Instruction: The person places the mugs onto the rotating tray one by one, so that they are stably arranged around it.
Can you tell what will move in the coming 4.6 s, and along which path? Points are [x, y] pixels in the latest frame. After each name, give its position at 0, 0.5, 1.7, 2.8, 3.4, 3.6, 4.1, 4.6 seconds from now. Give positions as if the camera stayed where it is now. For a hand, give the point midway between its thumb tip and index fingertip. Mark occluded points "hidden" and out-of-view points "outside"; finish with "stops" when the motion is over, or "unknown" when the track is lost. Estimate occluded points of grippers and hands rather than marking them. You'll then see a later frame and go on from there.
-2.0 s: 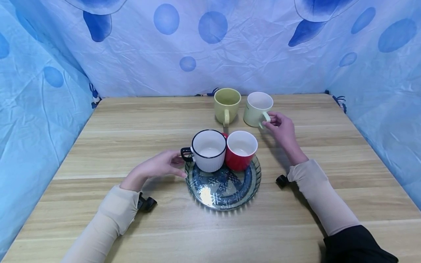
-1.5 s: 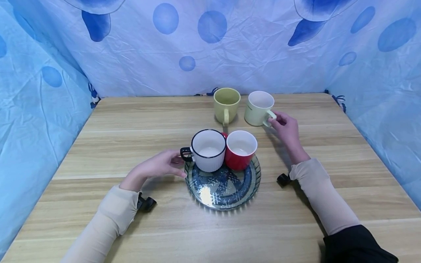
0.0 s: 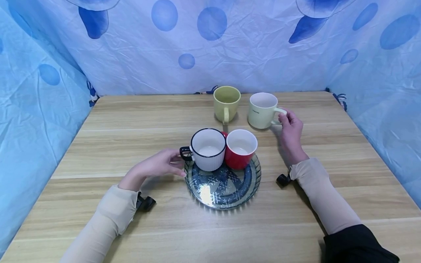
pale green ribbed mug: [262, 110] [264, 114] [262, 113] [263, 114] [267, 110] [271, 110] [273, 118] [265, 132]
right hand: [277, 110] [281, 109] [277, 107] [283, 102] [292, 98] [298, 98] [303, 104] [295, 116]

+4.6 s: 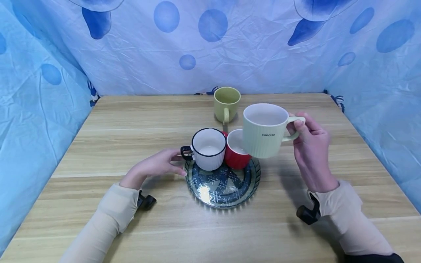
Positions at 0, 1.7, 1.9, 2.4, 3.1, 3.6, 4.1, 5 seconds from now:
pale green ribbed mug: [264, 131] [240, 169] [238, 170] [237, 173] [235, 175] [236, 175] [241, 176] [244, 173]
red mug with white inside: [236, 151] [236, 151] [236, 151] [236, 151] [236, 151] [236, 151] [236, 151] [237, 141]
right hand: [294, 115] [265, 152] [263, 154] [259, 158] [254, 160] [258, 165] [259, 164] [256, 153]

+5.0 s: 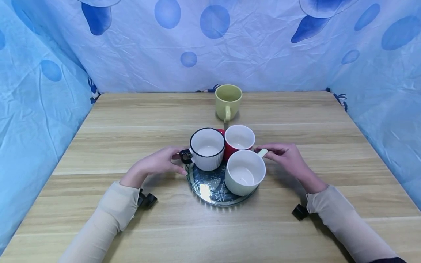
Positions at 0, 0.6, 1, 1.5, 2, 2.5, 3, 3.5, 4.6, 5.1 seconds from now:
pale green ribbed mug: [245, 172] [248, 168] [248, 165] [248, 161] [248, 157] [246, 154] [245, 152] stops
white mug with black rim and handle: [207, 149] [205, 153] [204, 156] [203, 159] [203, 163] [204, 166] [206, 168] stops
red mug with white inside: [239, 141] [233, 139] [230, 139] [226, 138] [222, 137] [218, 137] [215, 137] stops
right hand: [257, 152] [253, 143] [249, 138] [245, 134] [240, 130] [235, 127] [232, 126] [231, 123] [227, 117] [229, 121]

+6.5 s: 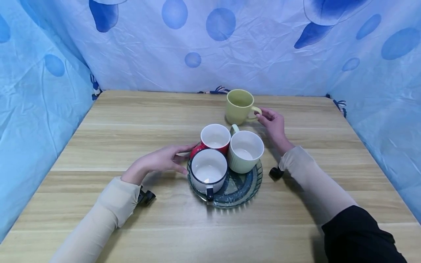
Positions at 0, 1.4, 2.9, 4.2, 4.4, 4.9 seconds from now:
olive green mug: [239, 107] [257, 99] [268, 137] [250, 174] [249, 176] [249, 180]
right hand: [254, 112] [275, 102] [295, 133] [273, 162] [272, 164] [268, 167]

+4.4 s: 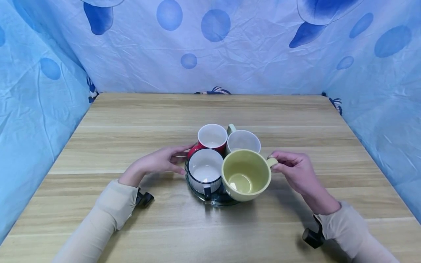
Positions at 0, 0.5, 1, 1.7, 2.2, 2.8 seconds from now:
right hand: [268, 163] [265, 165] [266, 163] [259, 165] [257, 167] [256, 168]

